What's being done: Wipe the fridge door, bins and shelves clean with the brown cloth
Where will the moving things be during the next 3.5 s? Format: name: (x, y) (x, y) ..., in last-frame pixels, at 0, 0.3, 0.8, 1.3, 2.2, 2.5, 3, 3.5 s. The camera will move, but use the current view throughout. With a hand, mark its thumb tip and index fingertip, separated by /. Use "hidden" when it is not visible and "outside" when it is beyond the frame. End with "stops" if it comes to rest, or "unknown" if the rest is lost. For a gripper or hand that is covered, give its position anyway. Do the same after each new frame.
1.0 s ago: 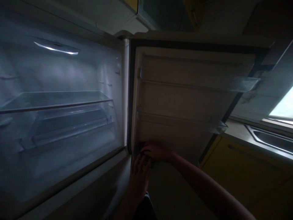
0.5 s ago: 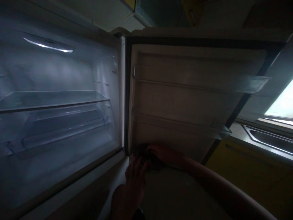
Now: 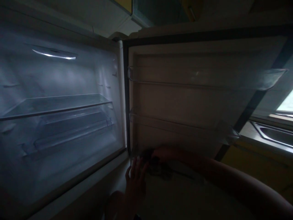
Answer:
brown patterned cloth: (155, 164) (147, 161) (156, 160) (157, 161) (175, 165) (205, 165) (212, 151) (225, 126)
fridge door with clear bins: (190, 101) (190, 101) (188, 101) (186, 101) (188, 103) (185, 106) (178, 106) (174, 104)
left hand: (141, 178)/(147, 162) (140, 179)/(147, 163) (140, 125)/(126, 114) (136, 123)/(131, 114) (136, 124)/(130, 114) (135, 125)/(129, 115) (137, 124)/(131, 115) (138, 123)/(131, 114)
right hand: (156, 162)/(151, 161) (144, 165)/(138, 158) (163, 165)/(154, 162) (162, 170)/(155, 165) (195, 176)/(187, 176) (238, 172)/(235, 165) (220, 155)/(230, 146) (231, 122)/(236, 115)

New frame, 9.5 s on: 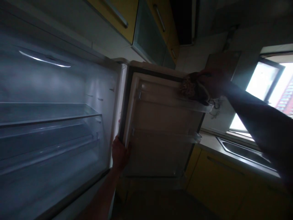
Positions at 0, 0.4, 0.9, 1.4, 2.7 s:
brown patterned cloth: (195, 88) (132, 74) (182, 77) (146, 76) (148, 85)
right hand: (194, 75)/(192, 77) (132, 62)/(138, 64) (191, 67)/(188, 64) (136, 72)/(136, 61) (145, 83)/(139, 74)

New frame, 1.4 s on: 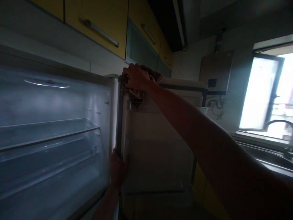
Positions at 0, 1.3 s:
brown patterned cloth: (137, 87) (140, 95)
right hand: (128, 85)/(127, 75) (137, 94)/(130, 87)

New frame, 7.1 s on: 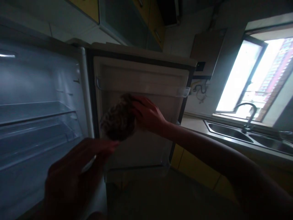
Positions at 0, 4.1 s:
brown patterned cloth: (119, 120) (152, 118)
fridge door with clear bins: (141, 113) (150, 125)
left hand: (106, 150)/(112, 143) (140, 107)/(137, 108)
right hand: (132, 110)/(124, 107) (194, 118)/(190, 125)

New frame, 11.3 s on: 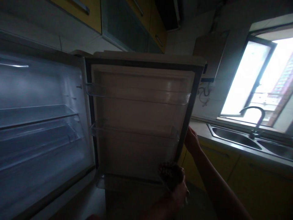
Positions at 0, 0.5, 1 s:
fridge door with clear bins: (138, 121) (143, 121) (149, 119)
right hand: (185, 126)/(181, 127) (184, 133)/(183, 130) (163, 184)/(158, 166)

